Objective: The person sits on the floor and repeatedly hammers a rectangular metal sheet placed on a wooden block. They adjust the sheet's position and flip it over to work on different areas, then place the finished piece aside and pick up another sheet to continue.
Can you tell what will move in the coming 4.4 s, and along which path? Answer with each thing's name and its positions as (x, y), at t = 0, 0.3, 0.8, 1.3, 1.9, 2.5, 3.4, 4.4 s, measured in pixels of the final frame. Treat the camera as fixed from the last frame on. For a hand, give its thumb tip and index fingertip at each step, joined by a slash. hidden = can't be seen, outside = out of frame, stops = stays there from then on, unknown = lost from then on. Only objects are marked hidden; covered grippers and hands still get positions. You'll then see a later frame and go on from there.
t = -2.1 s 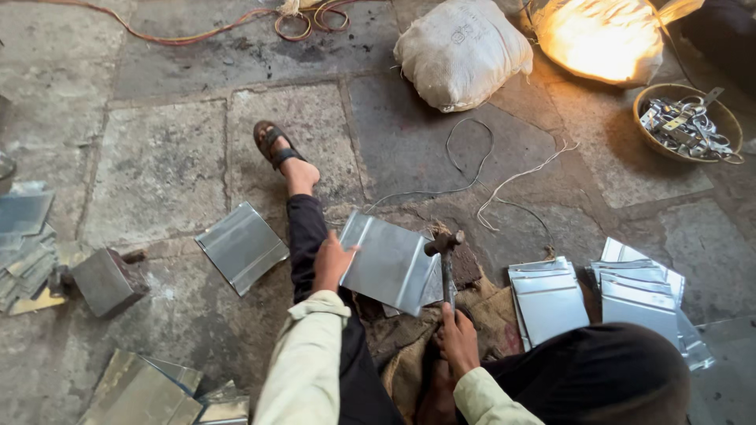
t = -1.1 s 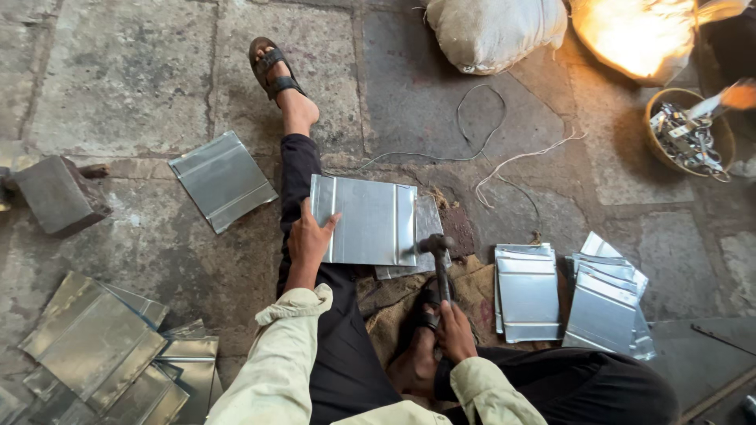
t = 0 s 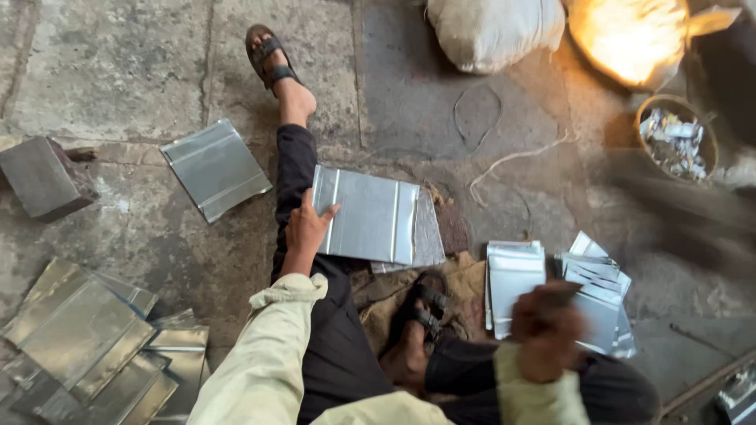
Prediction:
hammer: (626, 254) (450, 261) (677, 378) (624, 223) (541, 209) (502, 224) (663, 228) (492, 216)
right hand: (541, 308)/(543, 289) (456, 294)/(454, 291) (561, 314)/(546, 301) (559, 287)/(537, 294) (538, 270)/(518, 268) (498, 264)/(484, 278) (579, 265)/(549, 255) (492, 261)/(478, 283)

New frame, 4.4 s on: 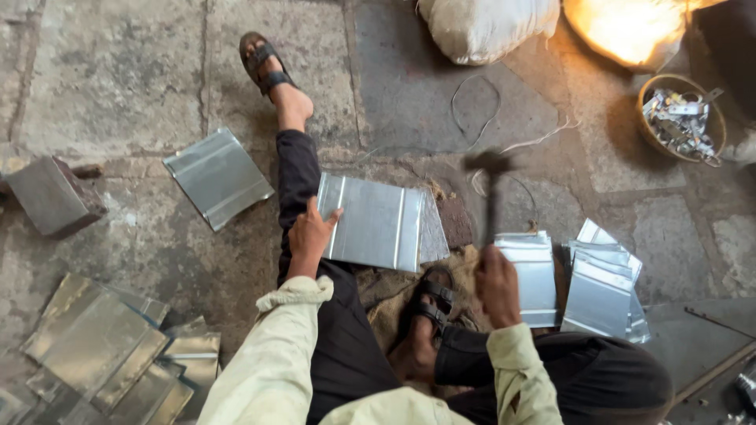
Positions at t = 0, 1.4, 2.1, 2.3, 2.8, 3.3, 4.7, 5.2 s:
ribbed rectangular metal sheet: (369, 223) (370, 216) (369, 213) (365, 206) (365, 208) (366, 212) (360, 205) (363, 197)
hammer: (490, 203) (439, 233) (484, 216) (564, 233) (568, 220) (504, 212) (503, 266) (451, 257)
left hand: (341, 212)/(312, 200) (342, 206)/(313, 197) (341, 202)/(313, 195) (339, 197)/(312, 195) (337, 199)/(311, 198) (337, 203)/(310, 201) (332, 197)/(306, 195) (334, 193)/(306, 192)
right hand: (494, 247)/(482, 270) (457, 267)/(454, 266) (483, 272)/(470, 282) (519, 275)/(500, 273) (530, 277)/(504, 284) (503, 274)/(487, 285) (484, 306)/(472, 301) (456, 290)/(456, 290)

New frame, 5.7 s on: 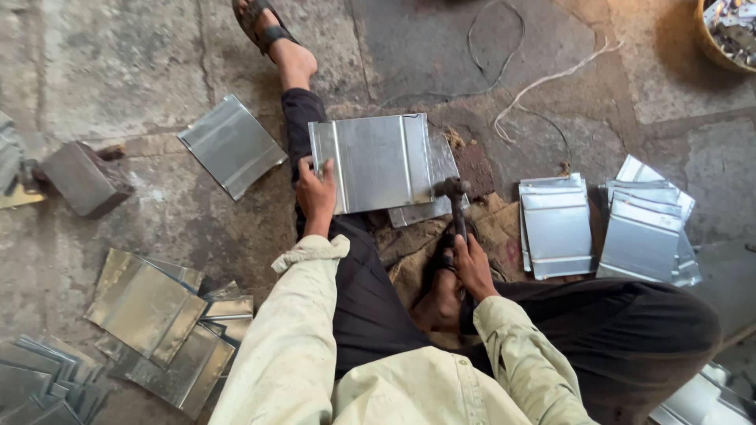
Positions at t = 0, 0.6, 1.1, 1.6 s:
ribbed rectangular metal sheet: (371, 164) (385, 171) stops
left hand: (330, 159)/(313, 160) (411, 220)/(416, 207) (384, 205)/(360, 188) (360, 188)/(325, 174)
right hand: (458, 238)/(457, 249) (468, 240)/(461, 251) (462, 230)/(468, 234) (454, 227)/(461, 223)

